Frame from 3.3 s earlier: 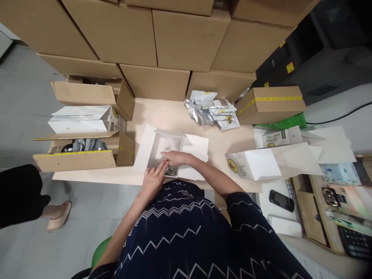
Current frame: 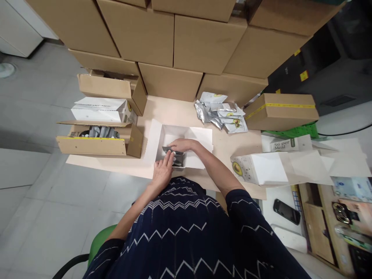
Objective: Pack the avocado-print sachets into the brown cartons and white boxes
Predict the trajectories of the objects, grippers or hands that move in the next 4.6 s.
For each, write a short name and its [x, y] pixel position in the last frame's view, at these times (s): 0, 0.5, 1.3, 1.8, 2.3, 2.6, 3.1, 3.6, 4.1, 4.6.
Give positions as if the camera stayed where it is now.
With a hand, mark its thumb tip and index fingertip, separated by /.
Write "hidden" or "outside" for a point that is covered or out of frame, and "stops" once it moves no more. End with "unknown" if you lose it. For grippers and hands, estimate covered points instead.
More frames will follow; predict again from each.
silver avocado-print sachet: [172, 150] [179, 153] hidden hidden hidden hidden hidden hidden hidden hidden
silver avocado-print sachet: hidden [229, 107] [222, 104] [218, 107] [220, 132] [219, 136] [224, 125] [174, 138] [172, 144] [177, 147]
left hand: [171, 167]/[173, 153] [180, 167]/[174, 149] [179, 165]/[175, 149] stops
right hand: [173, 150]/[172, 153] [173, 150]/[173, 153] [211, 109]/[212, 107] [215, 113]/[212, 109] [221, 135]/[219, 136] [220, 141]/[219, 139] [232, 135]/[229, 131] [184, 138]/[176, 136] [174, 147]/[174, 148] [168, 144]/[169, 149]

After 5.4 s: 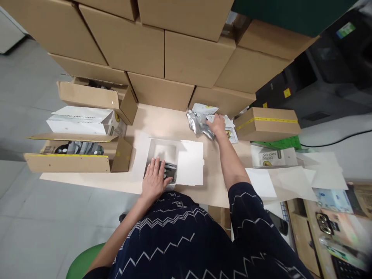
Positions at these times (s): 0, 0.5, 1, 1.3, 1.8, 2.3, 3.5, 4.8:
silver avocado-print sachet: [220, 121] [216, 123] [222, 134] [187, 155] [160, 151] [161, 159] [167, 160] hidden
silver avocado-print sachet: [205, 109] [205, 109] [205, 109] [205, 109] [205, 109] [205, 109] [205, 109] [211, 116]
right hand: [207, 120]/[214, 115] [211, 131]/[213, 126] [236, 140]/[233, 134] [204, 153]/[197, 149] [168, 146]/[163, 145] [167, 157]/[163, 157] [157, 159]/[159, 162] [212, 115]/[210, 116]

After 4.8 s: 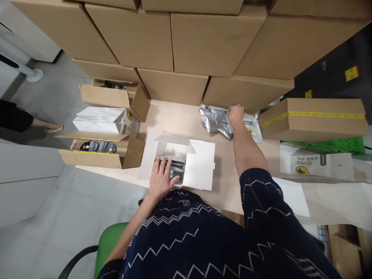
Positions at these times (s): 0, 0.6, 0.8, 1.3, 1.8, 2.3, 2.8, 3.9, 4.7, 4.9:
silver avocado-print sachet: [228, 111] [228, 131] [186, 161] [166, 153] [169, 153] [173, 154] [175, 158] hidden hidden hidden
silver avocado-print sachet: hidden hidden hidden hidden hidden [215, 127] [215, 127] [218, 121] [233, 131] [239, 131]
right hand: [229, 109]/[228, 110] [260, 131]/[252, 117] [213, 148]/[206, 140] [166, 154]/[164, 151] [173, 154]/[169, 153] [171, 155]/[170, 156] [171, 159]/[169, 159] [224, 129]/[222, 127] [239, 140]/[240, 135] [248, 141]/[250, 134]

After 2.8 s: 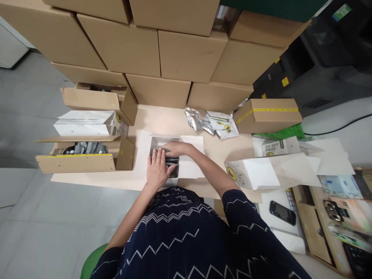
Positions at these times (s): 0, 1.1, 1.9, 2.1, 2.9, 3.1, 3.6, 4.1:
silver avocado-print sachet: [203, 122] [202, 120] [216, 125] [220, 123] [164, 143] [164, 145] [169, 149] hidden
right hand: [165, 155]/[163, 155] [209, 126]/[206, 125] [221, 131]/[222, 129] [229, 129]/[229, 124] [168, 146]/[163, 144] [167, 147]/[164, 147] [163, 151]/[166, 151] [204, 120]/[206, 119]

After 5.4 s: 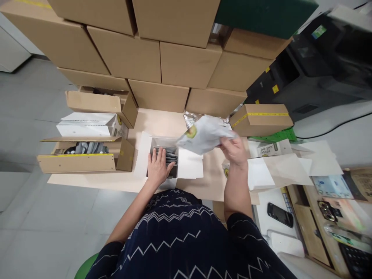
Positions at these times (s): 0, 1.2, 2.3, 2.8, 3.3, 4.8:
silver avocado-print sachet: [206, 136] [164, 142] [169, 146] hidden hidden hidden
silver avocado-print sachet: [225, 127] [225, 127] [225, 127] [221, 132] [218, 135] [167, 137]
right hand: [220, 137]/[217, 131] [174, 142]/[168, 141] [169, 146]/[167, 149] [208, 141]/[217, 130] [218, 144]/[218, 138] [178, 138]/[171, 133]

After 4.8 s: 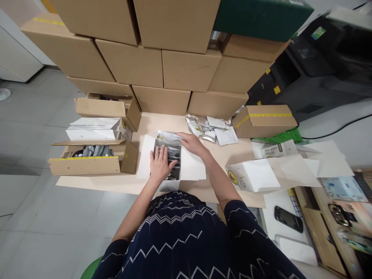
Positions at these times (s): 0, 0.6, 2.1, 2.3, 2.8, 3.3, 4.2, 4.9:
silver avocado-print sachet: [170, 139] [168, 143] [172, 147] [171, 146] hidden hidden hidden hidden
silver avocado-print sachet: [227, 136] [227, 136] [227, 136] [227, 136] [227, 136] [227, 133] [223, 140] [172, 141]
right hand: [181, 141]/[174, 136] [176, 145]/[170, 142] [159, 149]/[162, 156] [161, 150]/[164, 155] [169, 146]/[169, 151] [221, 142]/[231, 138] [226, 142]/[226, 136] [191, 144]/[182, 138]

